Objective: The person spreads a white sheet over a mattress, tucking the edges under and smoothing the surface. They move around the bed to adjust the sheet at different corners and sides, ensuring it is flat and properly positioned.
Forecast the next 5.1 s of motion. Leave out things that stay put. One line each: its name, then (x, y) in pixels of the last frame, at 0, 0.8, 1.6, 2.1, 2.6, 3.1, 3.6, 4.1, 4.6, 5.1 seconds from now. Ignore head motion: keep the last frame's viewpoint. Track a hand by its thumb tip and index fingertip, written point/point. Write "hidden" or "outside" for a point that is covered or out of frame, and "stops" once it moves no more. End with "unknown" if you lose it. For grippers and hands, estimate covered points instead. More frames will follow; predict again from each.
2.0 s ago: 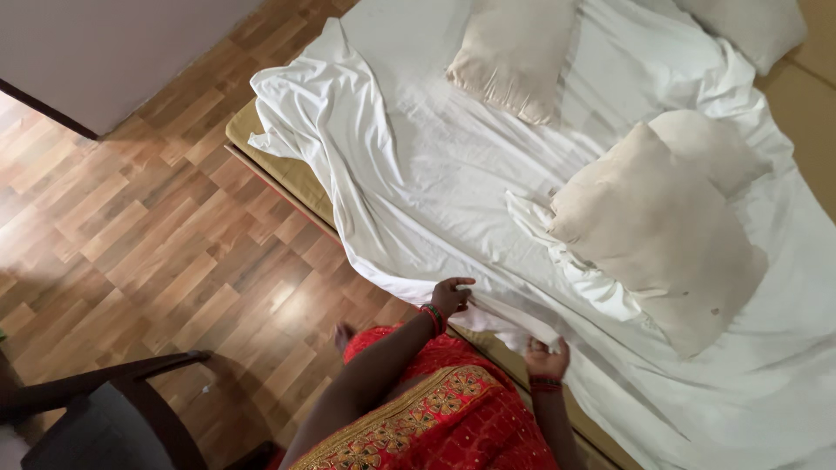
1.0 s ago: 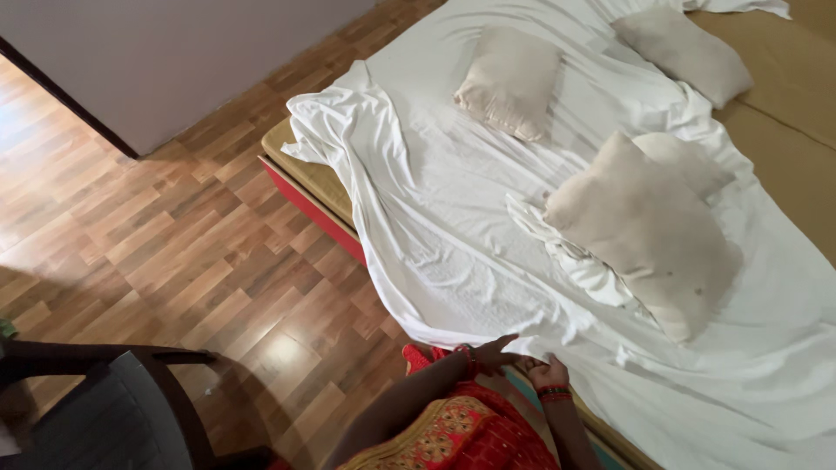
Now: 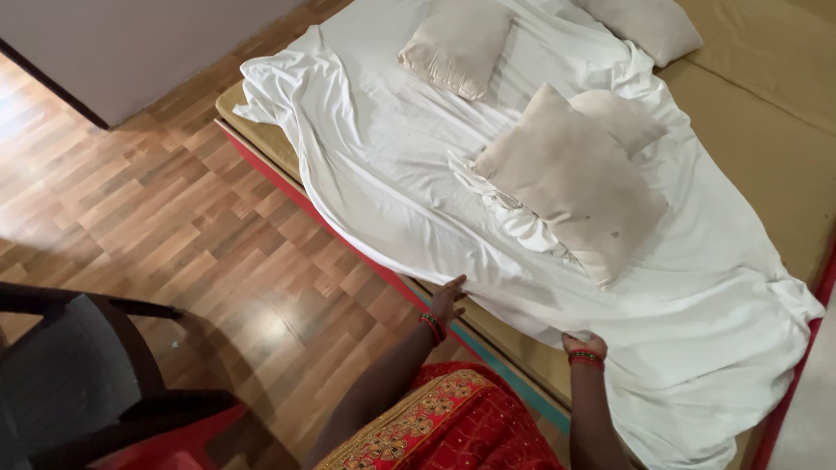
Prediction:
white bed sheet: (451, 163) (486, 209) (504, 225) (504, 230) (509, 226) (525, 228) (534, 238) (563, 261) (584, 267) (593, 272)
left hand: (462, 288)/(467, 273) (540, 331)/(538, 314) (558, 329)/(568, 324) (550, 361)/(558, 355) (551, 342)/(557, 347) (599, 326)/(604, 328) (571, 322)/(575, 321) (657, 430)/(653, 421) (713, 440)/(710, 431) (733, 461)/(730, 453)
right hand: (595, 322)/(587, 305) (582, 342)/(573, 357) (726, 408)/(715, 394) (632, 404)/(608, 399) (682, 391)/(668, 376) (784, 427)/(762, 409) (698, 427)/(683, 419) (690, 431)/(667, 415) (738, 447)/(722, 434) (705, 433)/(664, 423)

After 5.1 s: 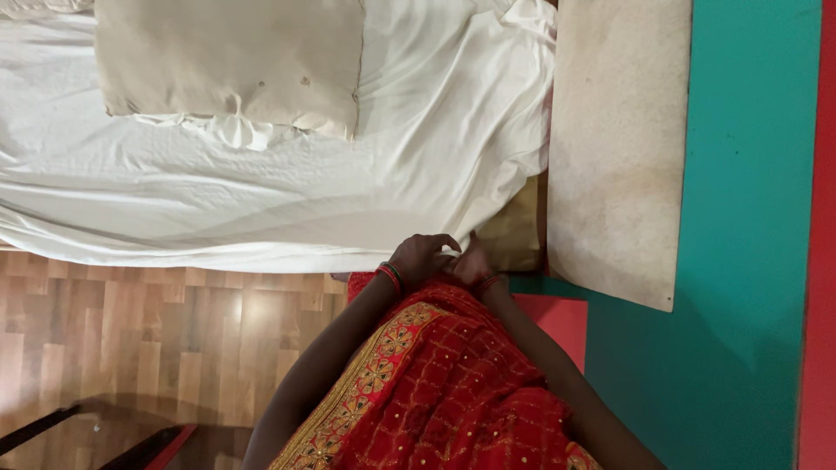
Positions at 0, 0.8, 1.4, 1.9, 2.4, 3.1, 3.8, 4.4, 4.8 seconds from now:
white bed sheet: (255, 163) (259, 165) (266, 171) (268, 170) (276, 175) (423, 116) (414, 114) (277, 176) (264, 169)
left hand: (453, 258)/(455, 250) (469, 261)/(467, 255) (457, 269)/(466, 263) (439, 279)/(444, 277) (447, 282)/(451, 276) (429, 279)/(433, 269) (430, 282)/(433, 270) (456, 283)/(460, 275) (466, 280)/(474, 269)
right hand: (474, 224)/(445, 236) (491, 221)/(467, 218) (556, 225)/(572, 206) (541, 251)/(541, 244) (516, 234)/(512, 220) (496, 278)/(483, 276) (493, 270)/(476, 281) (485, 258)/(462, 256) (547, 234)/(559, 238)

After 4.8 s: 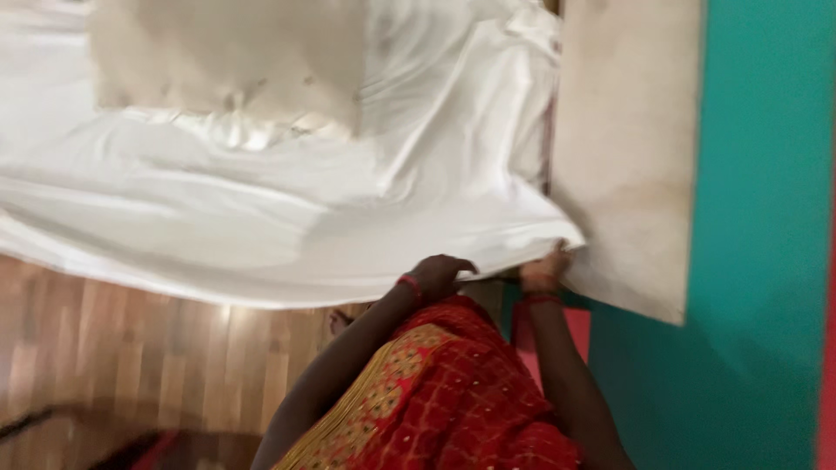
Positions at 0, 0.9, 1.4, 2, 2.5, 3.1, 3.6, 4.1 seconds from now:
white bed sheet: (261, 170) (271, 186) (277, 194) (266, 191) (262, 193) (232, 197) (207, 198) (162, 181)
left hand: (467, 286)/(475, 275) (455, 254)/(451, 244) (404, 268)/(401, 260) (358, 265)/(357, 263) (300, 273)/(300, 273) (238, 259)/(248, 253) (270, 284)/(276, 280) (213, 281)/(209, 267)
right hand: (545, 240)/(557, 244) (447, 257)/(446, 243) (448, 246)/(442, 239) (364, 287)/(350, 251) (358, 279)/(356, 271) (378, 236)/(368, 227) (272, 277)/(253, 304) (249, 253)/(238, 265)

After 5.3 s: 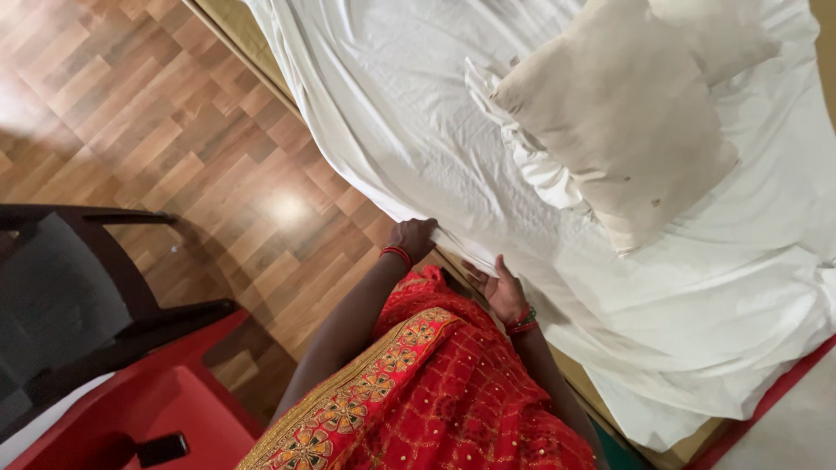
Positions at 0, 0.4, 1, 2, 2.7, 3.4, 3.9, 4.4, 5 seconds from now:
white bed sheet: (496, 157) (481, 107) (470, 66) (447, 51) (415, 32) (408, 52) (388, 41) (412, 21) outside
left hand: (435, 240)/(434, 231) (462, 231)/(481, 208) (433, 203)/(433, 197) (420, 206)/(423, 195) (383, 136)/(387, 137) (323, 146)/(324, 126) (335, 116)/(341, 105) (294, 94)/(295, 76) (313, 82)/(317, 76)
right hand: (503, 257)/(476, 255) (525, 245)/(479, 234) (491, 218)/(462, 218) (443, 197)/(423, 195) (452, 184)/(408, 172) (378, 173)/(351, 177) (370, 142)/(319, 141) (358, 111)/(339, 115) (350, 62)/(300, 64)

